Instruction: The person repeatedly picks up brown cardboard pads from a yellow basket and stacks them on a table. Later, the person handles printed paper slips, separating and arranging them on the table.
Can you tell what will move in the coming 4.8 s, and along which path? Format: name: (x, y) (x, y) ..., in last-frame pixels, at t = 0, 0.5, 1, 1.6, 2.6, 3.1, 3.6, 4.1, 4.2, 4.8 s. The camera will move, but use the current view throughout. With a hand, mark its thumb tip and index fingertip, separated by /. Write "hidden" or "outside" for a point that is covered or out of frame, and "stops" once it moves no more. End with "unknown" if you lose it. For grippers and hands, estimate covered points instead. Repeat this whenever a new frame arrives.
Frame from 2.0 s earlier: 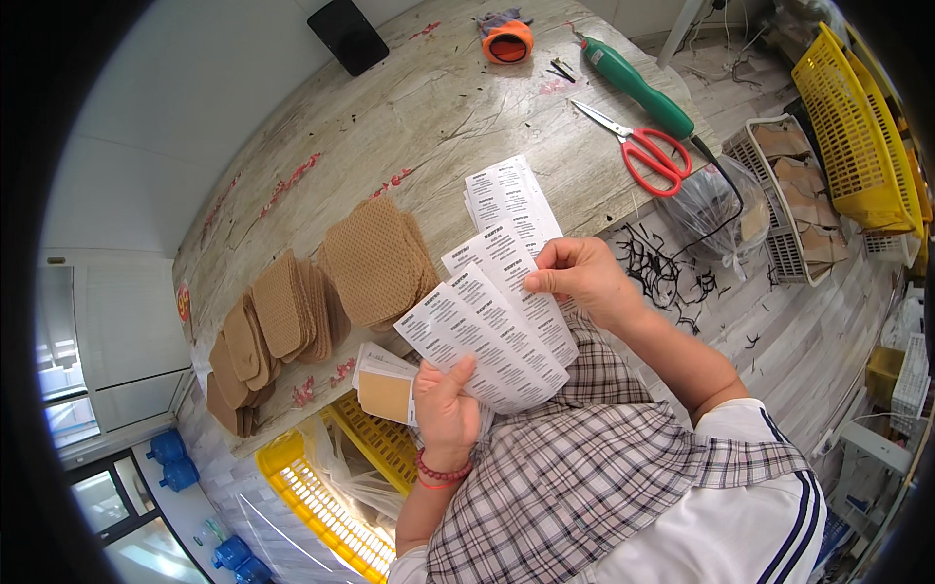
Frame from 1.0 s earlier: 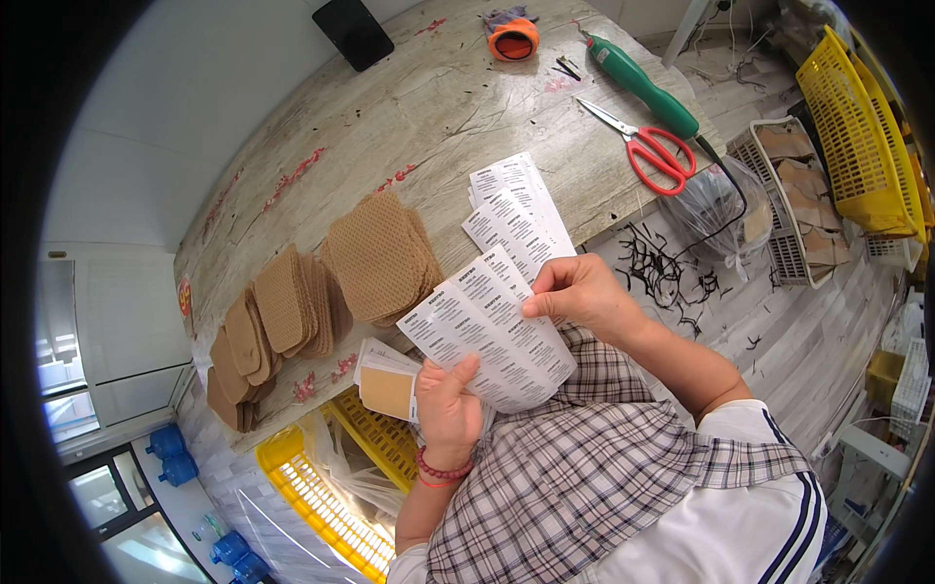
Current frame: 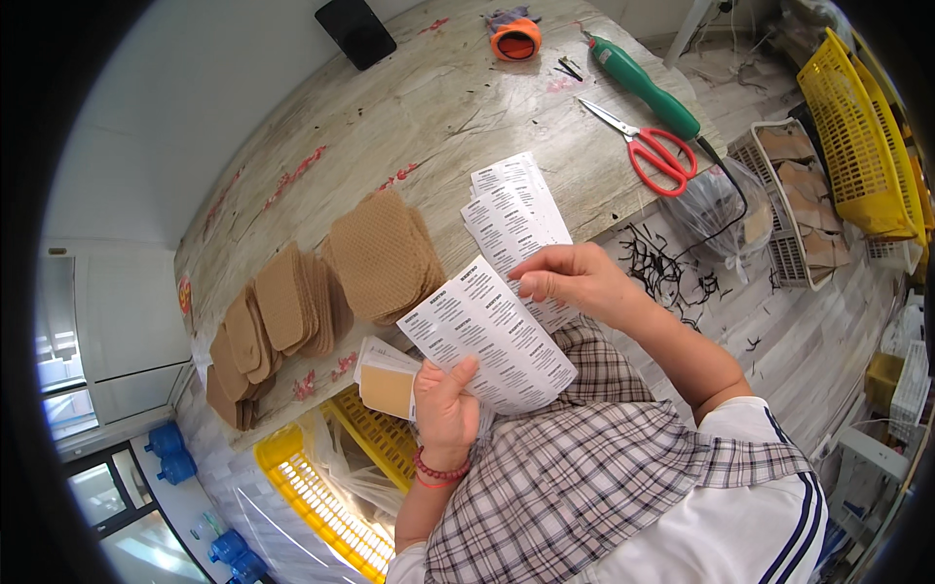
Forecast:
thick bundle of label sheets with tan card: (392, 387) (392, 387) (392, 387) (392, 387) (392, 387) (392, 387) (392, 387) (392, 387) (392, 387) (395, 409)
bunch of white printed label sheets: (485, 339) (478, 344) (478, 350) (482, 337) (479, 337) (492, 337) (490, 345) (511, 270) stops
left hand: (470, 360)/(461, 330) (474, 358)/(467, 326) (472, 359)/(457, 334) (465, 357)/(465, 339) (462, 357)/(462, 339) (479, 362)/(480, 338) (473, 361)/(483, 346) (415, 413)/(405, 409) (405, 416)/(388, 414) (412, 392)/(372, 380)
right hand: (523, 279)/(522, 274) (523, 300)/(525, 299) (534, 254)/(541, 231) (521, 315)/(521, 315) (538, 232)/(545, 205) (514, 327)/(515, 326) (514, 331)/(515, 330) (536, 226)/(538, 206) (526, 256)/(522, 236) (454, 417)/(434, 385)

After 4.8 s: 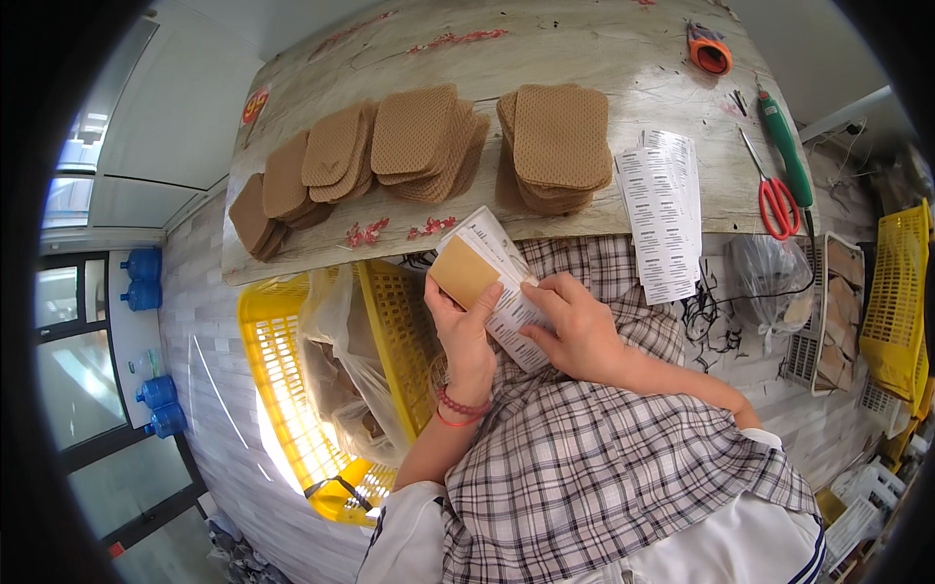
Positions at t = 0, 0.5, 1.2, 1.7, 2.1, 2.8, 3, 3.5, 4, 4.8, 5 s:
thick bundle of label sheets with tan card: (494, 289) (487, 303) (466, 332) (463, 348) (475, 341) (546, 223) stops
bunch of white printed label sheets: hidden hidden hidden (493, 294) (566, 224) (619, 295) (606, 302) (601, 281) (596, 276) stops
left hand: (495, 286)/(447, 259) (484, 291)/(440, 255) (500, 336)/(435, 268) (495, 343)/(403, 281) (482, 318)/(410, 280) (521, 290)/(500, 259) (583, 300)/(585, 274) (571, 290)/(576, 268) (558, 289)/(561, 265) (541, 294)/(541, 265) (541, 294)/(541, 264)
right hand: (529, 331)/(529, 288) (517, 296)/(517, 267) (486, 320)/(481, 303) (520, 289)/(513, 285) (615, 232)/(603, 223) (656, 264)/(644, 260) (642, 271)/(633, 270) (634, 259)/(642, 265) (632, 256)/(642, 259) (641, 244)/(646, 251) (654, 242)/(658, 216)

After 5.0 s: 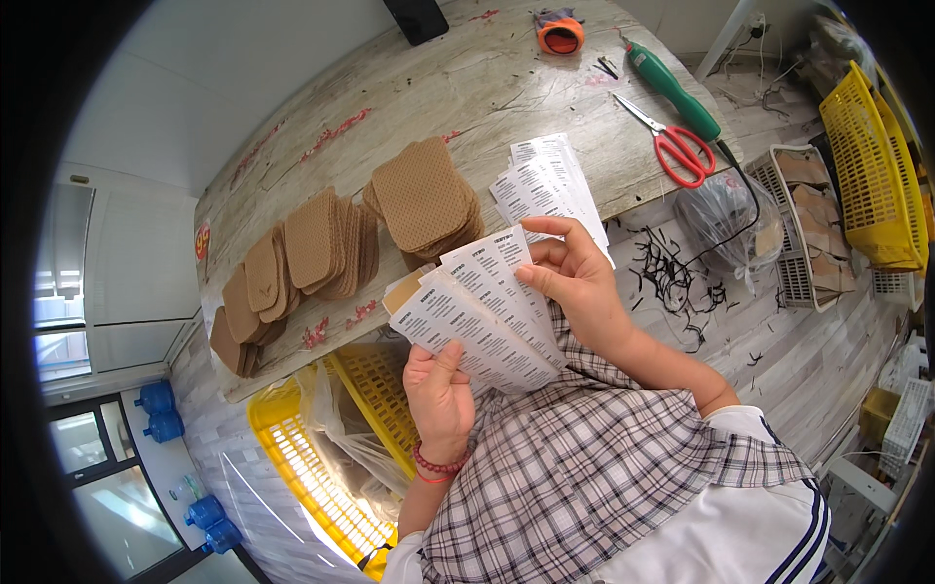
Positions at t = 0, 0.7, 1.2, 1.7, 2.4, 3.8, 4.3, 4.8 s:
left hand: (450, 346)/(442, 320) (454, 351)/(445, 321) (454, 346)/(443, 317) (451, 346)/(440, 314) (458, 350)/(449, 319) (458, 349)/(450, 321) (470, 350)/(464, 323) (459, 348)/(454, 323)
right hand: (523, 265)/(525, 236) (516, 286)/(509, 265) (519, 286)/(508, 275) (521, 287)/(506, 266) (517, 287)/(510, 283) (514, 293)/(507, 283) (505, 316)/(510, 313) (515, 284)/(518, 287)

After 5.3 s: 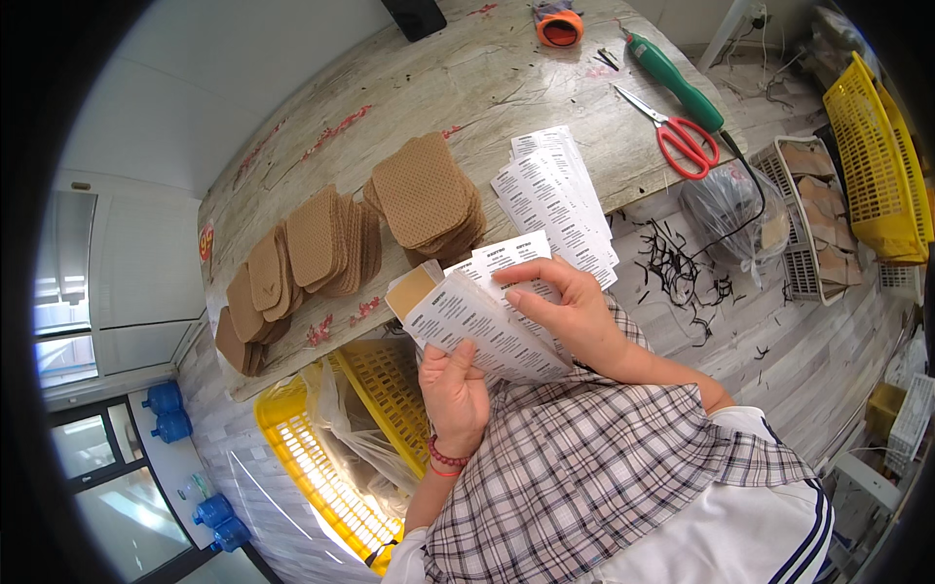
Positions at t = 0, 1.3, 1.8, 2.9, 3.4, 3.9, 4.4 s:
right hand: (511, 302)/(500, 282) (517, 280)/(513, 291) (519, 273)/(510, 285) (514, 285)/(512, 288) (523, 279)/(512, 264) (503, 308)/(501, 302) (516, 280)/(522, 285)

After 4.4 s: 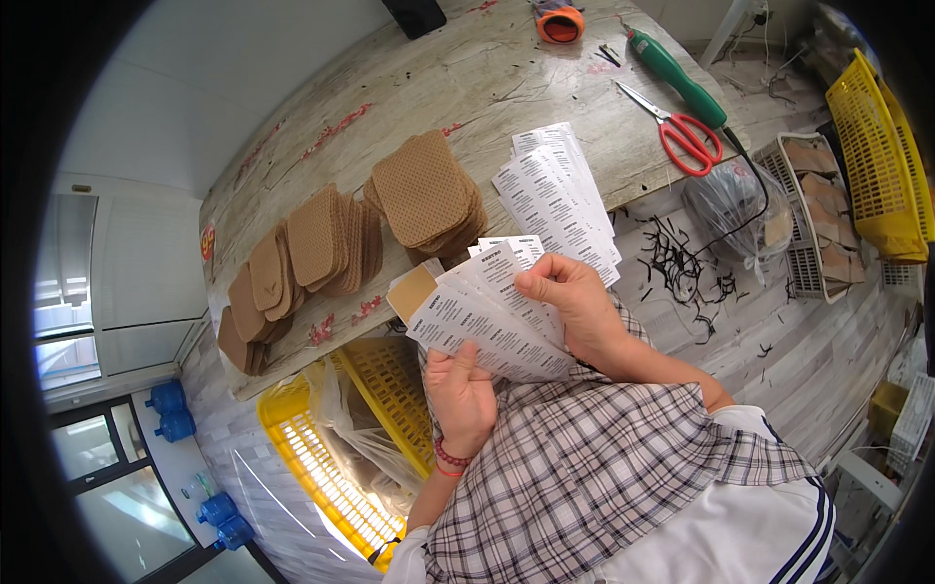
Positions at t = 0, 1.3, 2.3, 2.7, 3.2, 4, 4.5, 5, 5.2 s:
bunch of white printed label sheets: (492, 315) (498, 315) (493, 313) (495, 315) (501, 314) (496, 316) (481, 327) (457, 331) (453, 335)
small batch of white printed label sheets: hidden hidden hidden hidden hidden hidden (537, 276) (559, 221) (537, 236)
left hand: (465, 345)/(458, 319) (471, 345)/(465, 321) (464, 345)/(458, 320) (468, 344)/(462, 322) (473, 343)/(467, 321) (465, 343)/(458, 318) (461, 345)/(453, 322) (432, 347)/(425, 326) (429, 349)/(421, 326)
right hand: (517, 278)/(524, 283) (513, 291)/(519, 295) (521, 276)/(523, 259) (511, 298)/(504, 289) (511, 298)/(520, 297) (515, 286)/(529, 287) (542, 246)/(559, 251) (544, 163)/(555, 121) (545, 170)/(558, 129)

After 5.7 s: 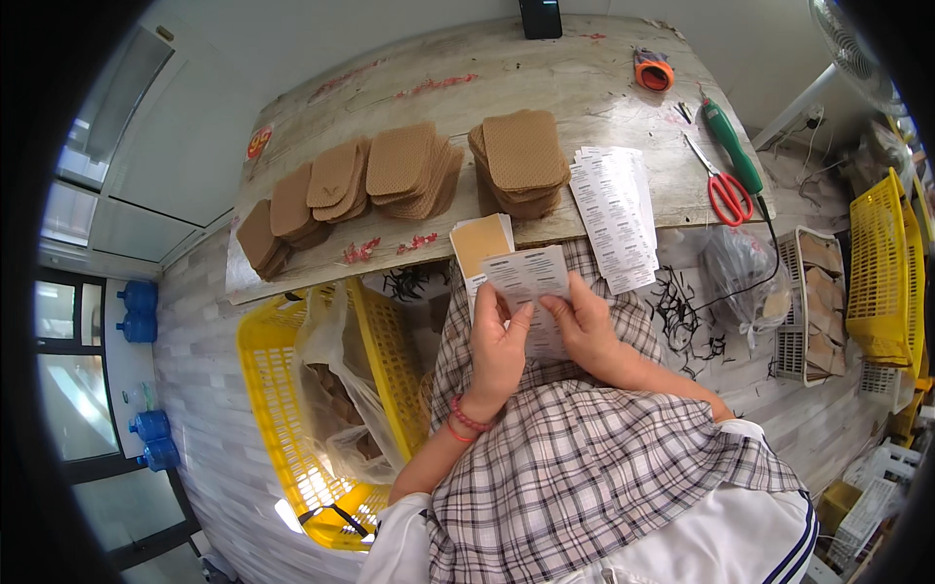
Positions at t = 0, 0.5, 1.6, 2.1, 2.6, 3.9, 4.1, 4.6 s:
thick bundle of label sheets with tan card: (482, 251) (495, 286) (486, 295) (493, 311) (491, 308) (476, 292) (474, 292) (462, 307)
bunch of white printed label sheets: (530, 298) (587, 239) (526, 221) (506, 255) (486, 292) hidden hidden hidden
left hand: (519, 304)/(509, 276) (477, 305)/(480, 297) (491, 321)/(491, 314) (488, 316)/(489, 312) (470, 297)/(469, 295) (478, 304)/(453, 274) (480, 309)/(450, 275) (480, 332)/(418, 271)
right hand: (550, 294)/(555, 279) (602, 233)/(592, 221) (546, 219)/(534, 210) (518, 239)/(507, 233) (488, 283)/(500, 285) (492, 297)/(499, 263) (488, 306)/(499, 263) (479, 347)/(478, 267)

